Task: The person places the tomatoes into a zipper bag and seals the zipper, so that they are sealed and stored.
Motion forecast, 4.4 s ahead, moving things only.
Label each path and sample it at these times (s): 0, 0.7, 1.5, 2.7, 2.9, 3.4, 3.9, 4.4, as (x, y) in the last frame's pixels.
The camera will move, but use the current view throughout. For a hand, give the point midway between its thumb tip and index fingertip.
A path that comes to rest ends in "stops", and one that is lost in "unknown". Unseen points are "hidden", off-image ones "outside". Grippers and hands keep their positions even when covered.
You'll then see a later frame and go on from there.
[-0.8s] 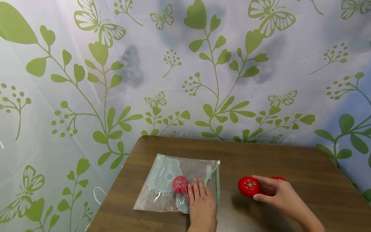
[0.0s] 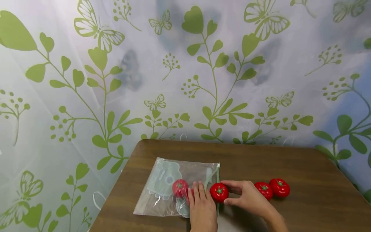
red tomato: (219, 192) (213, 197) (208, 196) (194, 197) (191, 197) stops
left hand: (213, 202) (215, 199) (211, 199) (209, 197) (209, 196) (210, 199) stops
right hand: (225, 193) (217, 199) (211, 198) (208, 198) (205, 200) (209, 199) (230, 202) (265, 212)

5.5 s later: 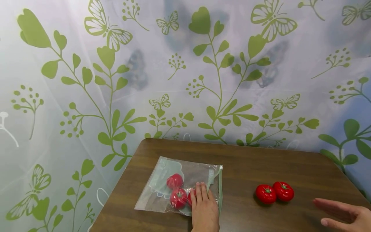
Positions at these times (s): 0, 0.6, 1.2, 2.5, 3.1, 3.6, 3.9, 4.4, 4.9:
red tomato: (283, 191) (283, 191) (283, 191) (291, 195) (290, 200) (266, 195) (249, 193) (230, 191) (217, 191)
right hand: (321, 207) (320, 201) (299, 194) (299, 195) (297, 199) (275, 196) (257, 193) (236, 190) (222, 191)

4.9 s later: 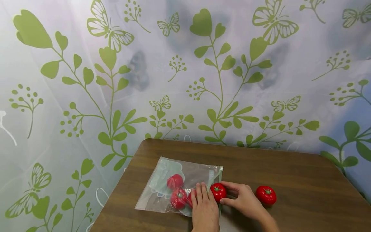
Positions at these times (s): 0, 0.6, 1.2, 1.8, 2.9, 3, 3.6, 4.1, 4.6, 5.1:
red tomato: (217, 192) (214, 191) (211, 189) (206, 187) (196, 187) stops
right hand: (222, 192) (219, 192) (218, 191) (213, 189) (212, 190) (214, 190) (230, 187) (256, 187) (283, 193) (293, 198)

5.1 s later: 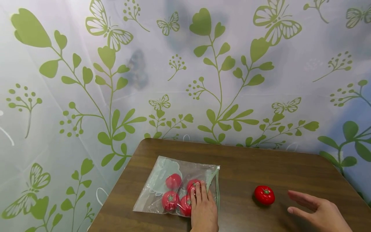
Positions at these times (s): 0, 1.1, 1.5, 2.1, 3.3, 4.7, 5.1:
red tomato: (264, 195) (263, 194) (261, 193) (235, 191) (212, 195) hidden (195, 191)
right hand: (292, 200) (271, 195) (269, 194) (242, 191) (218, 195) (211, 195) (207, 193)

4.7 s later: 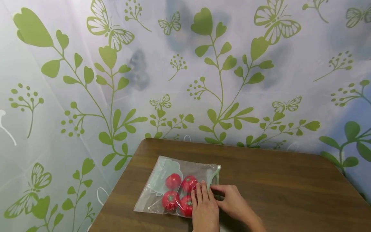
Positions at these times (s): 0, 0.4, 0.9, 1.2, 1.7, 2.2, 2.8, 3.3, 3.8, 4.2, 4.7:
red tomato: hidden (196, 191) (194, 192) (219, 203) (219, 203) (219, 203) (219, 203) (211, 199) (198, 195) stops
left hand: (215, 202) (214, 200) (214, 202) (218, 206) (222, 192) (211, 167) (213, 167) (213, 170) (215, 172) (214, 172) (214, 169)
right hand: (212, 195) (208, 193) (209, 193) (219, 195) (231, 201) (229, 222) (226, 215) (218, 204) (205, 197) (218, 207) outside

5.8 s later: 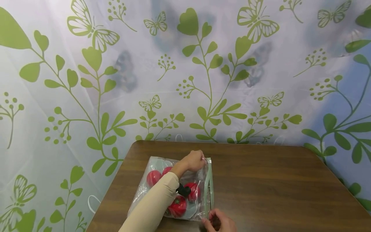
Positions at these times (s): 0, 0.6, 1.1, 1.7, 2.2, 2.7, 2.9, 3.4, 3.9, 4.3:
clear zipper bag with green seal: (174, 188) (180, 187) (197, 188) (202, 187) stops
red tomato: (154, 179) (154, 181) (174, 195) (180, 192) (180, 194) stops
red tomato: hidden (168, 205) (190, 210) (198, 209) stops
red tomato: (177, 206) (184, 204) (208, 202) (214, 200) (214, 199) (214, 197) stops
red tomato: (168, 172) (176, 177) (183, 182) (186, 182) stops
red tomato: (192, 191) (193, 187) (199, 184) (198, 188) stops
left hand: (206, 163) (200, 154) (196, 148) (198, 146) (197, 147) (199, 148) (199, 148) (200, 148) stops
right hand: (208, 220) (222, 210) (246, 186) (246, 173) (217, 152) (200, 144) (200, 144) (204, 148) (209, 153) (214, 159)

